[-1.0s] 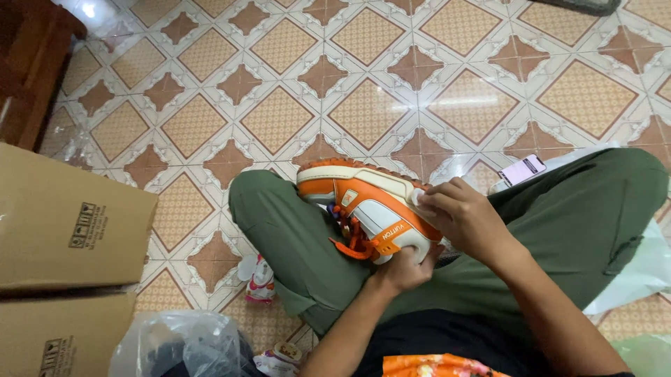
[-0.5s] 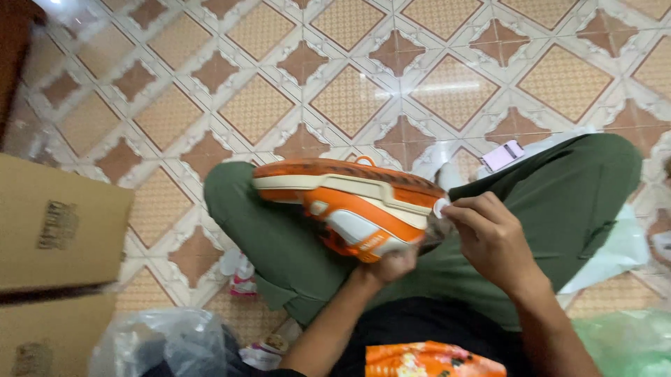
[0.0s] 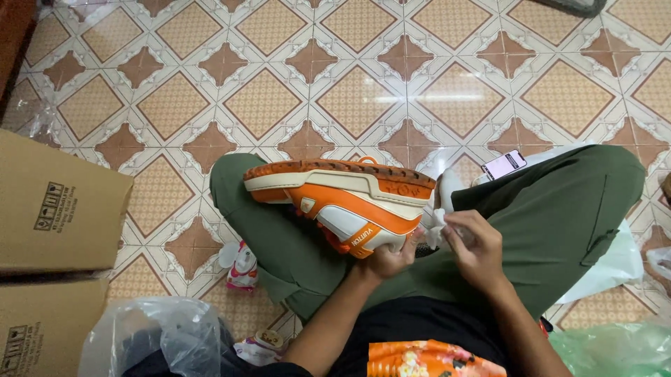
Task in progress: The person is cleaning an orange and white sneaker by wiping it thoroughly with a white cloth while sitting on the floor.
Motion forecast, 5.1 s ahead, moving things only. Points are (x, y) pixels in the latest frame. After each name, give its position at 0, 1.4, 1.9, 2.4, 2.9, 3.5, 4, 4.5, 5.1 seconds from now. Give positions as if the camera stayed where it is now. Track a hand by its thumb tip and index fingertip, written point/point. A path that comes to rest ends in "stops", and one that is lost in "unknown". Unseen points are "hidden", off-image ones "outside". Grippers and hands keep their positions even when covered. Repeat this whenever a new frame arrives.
orange and white sneaker: (346, 206) (366, 196) (354, 163) (355, 152) (418, 183) (411, 198) (435, 199) (442, 193) (446, 205)
white cloth: (434, 224) (457, 213) (486, 205) (480, 204) (460, 188) (431, 148) (421, 161) (413, 173) (442, 132)
left hand: (434, 218)/(406, 205) (332, 188)/(348, 183) (320, 182)/(354, 158) (401, 190)/(400, 194) (430, 241)/(437, 224) (430, 251)/(415, 261) (440, 258)/(436, 220) (440, 250)/(428, 254) (447, 257)/(435, 247)
right hand: (445, 226)/(443, 218) (463, 206)/(462, 196) (493, 198)/(489, 189) (489, 201)/(490, 191) (469, 179)/(470, 171) (426, 151)/(425, 138) (426, 171)/(419, 175) (421, 179)/(416, 177) (444, 138)/(443, 134)

